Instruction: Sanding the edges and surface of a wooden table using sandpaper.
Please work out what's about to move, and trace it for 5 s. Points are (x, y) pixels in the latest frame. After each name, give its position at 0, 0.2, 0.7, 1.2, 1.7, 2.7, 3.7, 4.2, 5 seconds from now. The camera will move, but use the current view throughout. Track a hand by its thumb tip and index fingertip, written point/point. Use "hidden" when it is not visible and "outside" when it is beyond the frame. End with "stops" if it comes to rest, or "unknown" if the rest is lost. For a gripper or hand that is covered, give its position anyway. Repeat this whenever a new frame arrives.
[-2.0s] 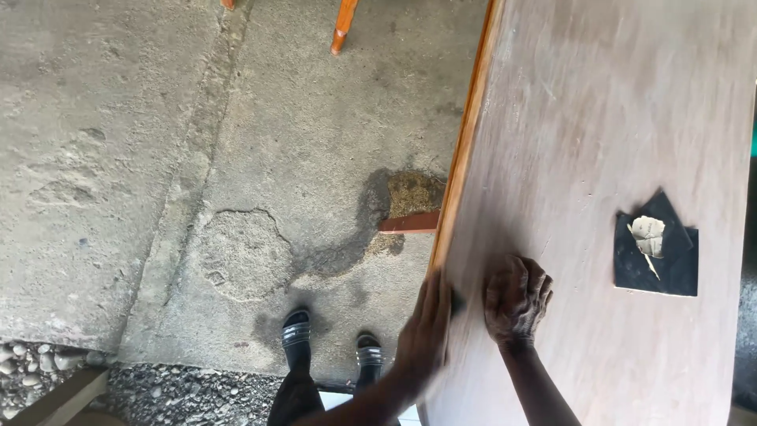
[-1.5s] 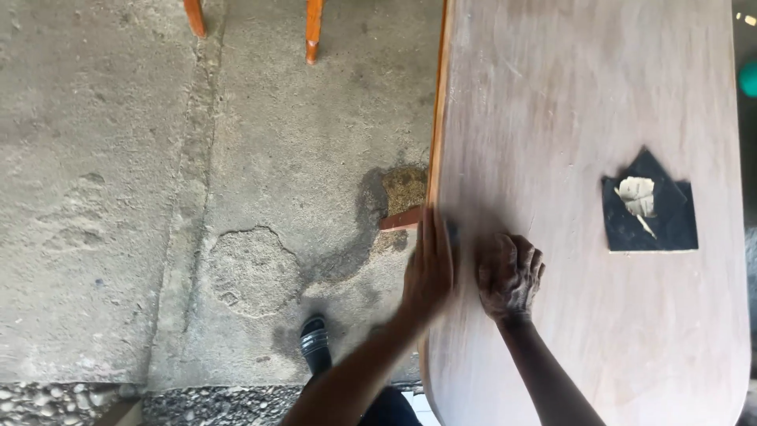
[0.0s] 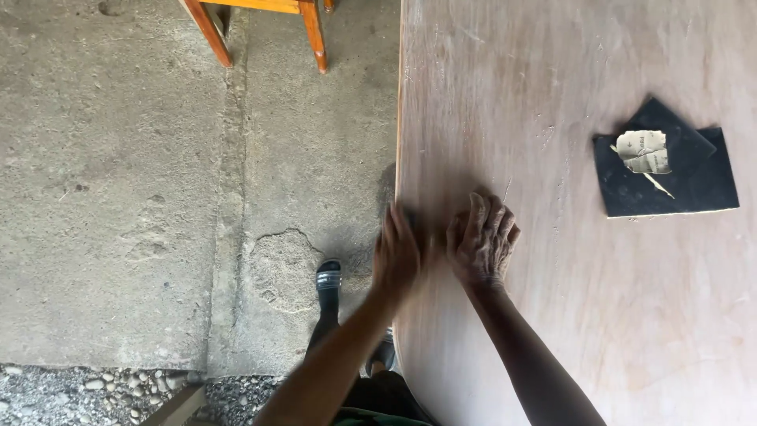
small dark sandpaper piece: (408, 218) (407, 142) (406, 107) (401, 90) (405, 106) (404, 174) (403, 252) outside outside
left hand: (433, 234)/(391, 202) (425, 153)/(392, 130) (414, 132)/(398, 106) (415, 111)/(388, 81) (424, 117)/(393, 95) (412, 224)/(379, 181) (395, 244)/(398, 256) (500, 370)/(523, 338) (549, 333)/(583, 295)
right hand: (456, 220)/(474, 192) (460, 211)/(482, 186) (475, 123)/(494, 103) (477, 117)/(497, 102) (476, 109)/(493, 91) (454, 206)/(469, 177) (466, 258)/(470, 235) outside outside

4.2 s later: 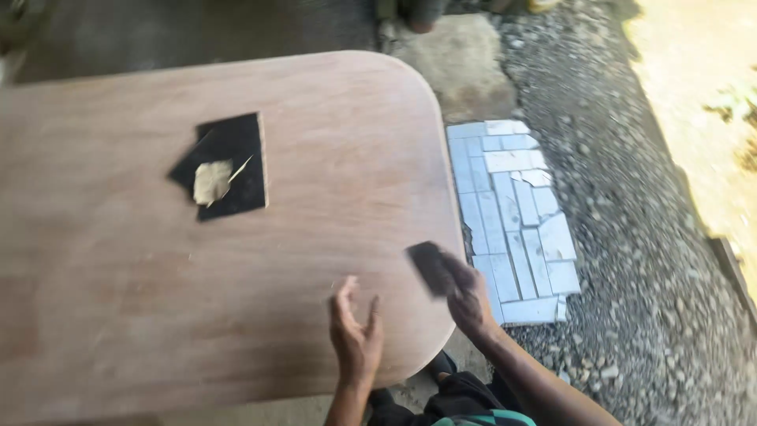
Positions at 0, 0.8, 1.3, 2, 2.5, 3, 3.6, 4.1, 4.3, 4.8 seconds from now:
small dark sandpaper piece: (432, 269) (451, 289) (466, 284) (455, 205) (460, 221) (464, 250) (453, 336) (438, 358) (468, 296) (468, 267)
left hand: (378, 296)/(352, 279) (366, 232)/(331, 210) (373, 220)/(337, 199) (367, 226)/(334, 204) (372, 225)/(339, 201) (373, 223)/(339, 200) (378, 220)/(346, 197) (387, 224)/(355, 197) (389, 222)/(356, 195) (385, 226)/(358, 199)
right hand: (442, 267)/(438, 249) (446, 308)/(456, 290) (462, 301)/(471, 284) (458, 213)/(446, 222) (465, 228)/(452, 228) (466, 259)/(454, 265) (453, 339)/(446, 329) (440, 360)/(439, 345) (464, 303)/(453, 298) (470, 280)/(458, 277)

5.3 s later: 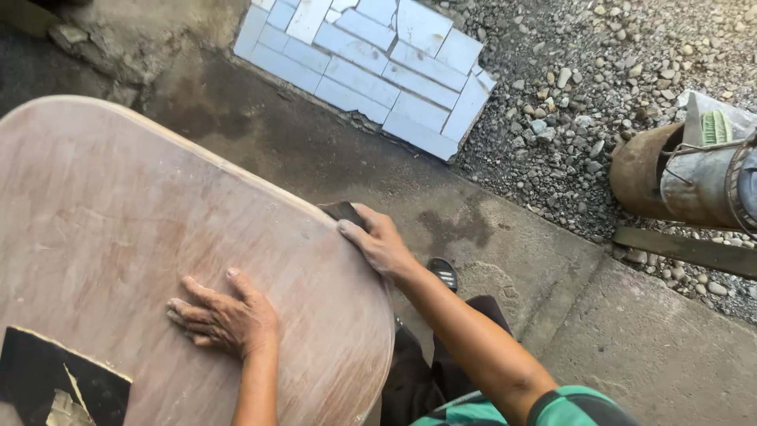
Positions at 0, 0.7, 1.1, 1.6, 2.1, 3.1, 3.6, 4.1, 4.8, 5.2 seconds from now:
small dark sandpaper piece: (344, 213) (402, 305) (401, 303) (406, 322) (404, 327) (393, 326) (385, 359) (380, 372) (384, 279) (391, 296)
left hand: (237, 272)/(182, 282) (235, 267)/(182, 276) (238, 264)/(185, 271) (239, 263)/(186, 268) (239, 262)/(187, 266) (244, 263)/(190, 265) (244, 264)/(189, 266) (245, 265)/(191, 266) (243, 266)/(190, 267) (239, 265)/(184, 270)
right hand: (343, 226)/(337, 219) (398, 309)/(387, 297) (396, 311)/(385, 307) (400, 328)/(388, 317) (400, 339)/(390, 325) (392, 350)/(399, 317) (388, 366)/(390, 350) (389, 377)/(388, 359) (385, 288)/(382, 273) (391, 305)/(382, 298)

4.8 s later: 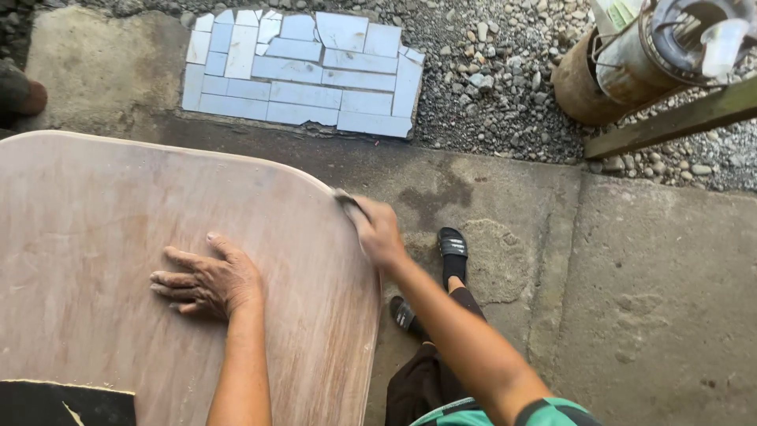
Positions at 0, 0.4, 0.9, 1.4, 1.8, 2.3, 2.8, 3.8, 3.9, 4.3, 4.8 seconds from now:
small dark sandpaper piece: (347, 201) (359, 215) (331, 188) (321, 177) (296, 168) (235, 160) (179, 154) (140, 139) (188, 147) (143, 141) (128, 140)
left hand: (212, 236)/(161, 253) (207, 235)/(155, 256) (208, 230)/(155, 250) (210, 225)/(157, 244) (212, 228)/(159, 246) (183, 208)/(127, 233) (139, 194)/(95, 233) (134, 185)/(90, 223) stops
right hand: (350, 208)/(344, 197) (361, 222)/(353, 222) (334, 190)/(327, 189) (326, 178)/(317, 177) (305, 170)/(295, 164) (255, 167)/(234, 154) (195, 153)/(192, 154) (149, 136)/(141, 136) (193, 145)/(182, 145) (143, 138)/(149, 147) (125, 137)/(128, 143)

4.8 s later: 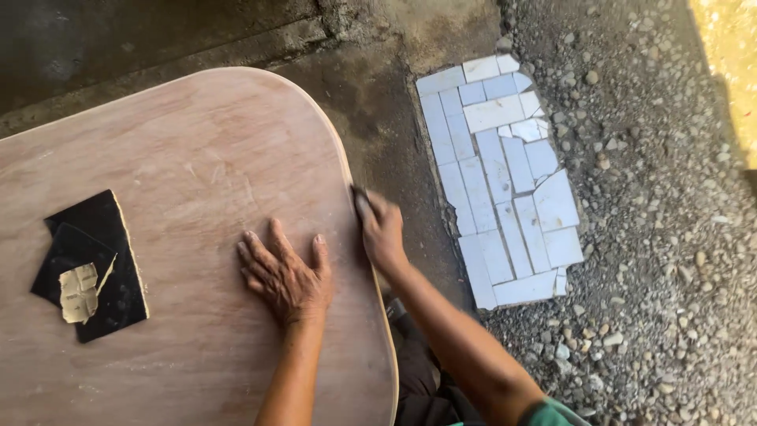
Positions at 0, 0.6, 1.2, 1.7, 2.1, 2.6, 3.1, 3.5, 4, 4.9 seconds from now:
small dark sandpaper piece: (358, 196) (366, 216) (359, 169) (334, 119) (334, 121) (334, 123) (333, 118) (298, 89) (315, 99) (279, 79)
left hand: (322, 240)/(270, 222) (316, 244)/(263, 226) (288, 188)/(234, 180) (252, 143)/(200, 153) (253, 147)/(200, 157) (254, 148)/(202, 158) (256, 145)/(204, 156) stops
right hand: (360, 199)/(356, 193) (365, 211)/(357, 209) (354, 162)/(347, 164) (334, 119)/(330, 126) (334, 119)/(328, 123) (332, 120)/(327, 129) (337, 118)/(330, 120) (301, 87)/(297, 95) (318, 97)/(318, 113) (282, 78)/(276, 88)

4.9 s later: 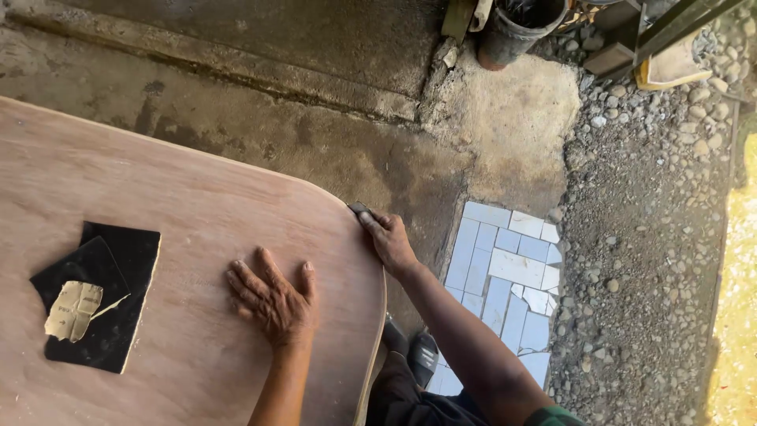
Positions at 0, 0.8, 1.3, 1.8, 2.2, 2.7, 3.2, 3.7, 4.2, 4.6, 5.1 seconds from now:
small dark sandpaper piece: (358, 211) (378, 238) (372, 231) (348, 205) (300, 183) (290, 172) (303, 180) (334, 192) (349, 195) (354, 198) (379, 233)
left hand: (309, 265)/(258, 250) (308, 261)/(257, 245) (274, 196)/(226, 193) (266, 187)/(219, 190) stops
right hand: (362, 215)/(351, 214) (379, 251)/(378, 232) (375, 230)/(367, 228) (352, 211)/(343, 203) (309, 184)/(305, 190) (295, 171)/(291, 177) (307, 177)/(311, 189) (339, 193)/(343, 210) (352, 195)/(352, 209) (355, 199)/(359, 211) (379, 229)/(372, 238)

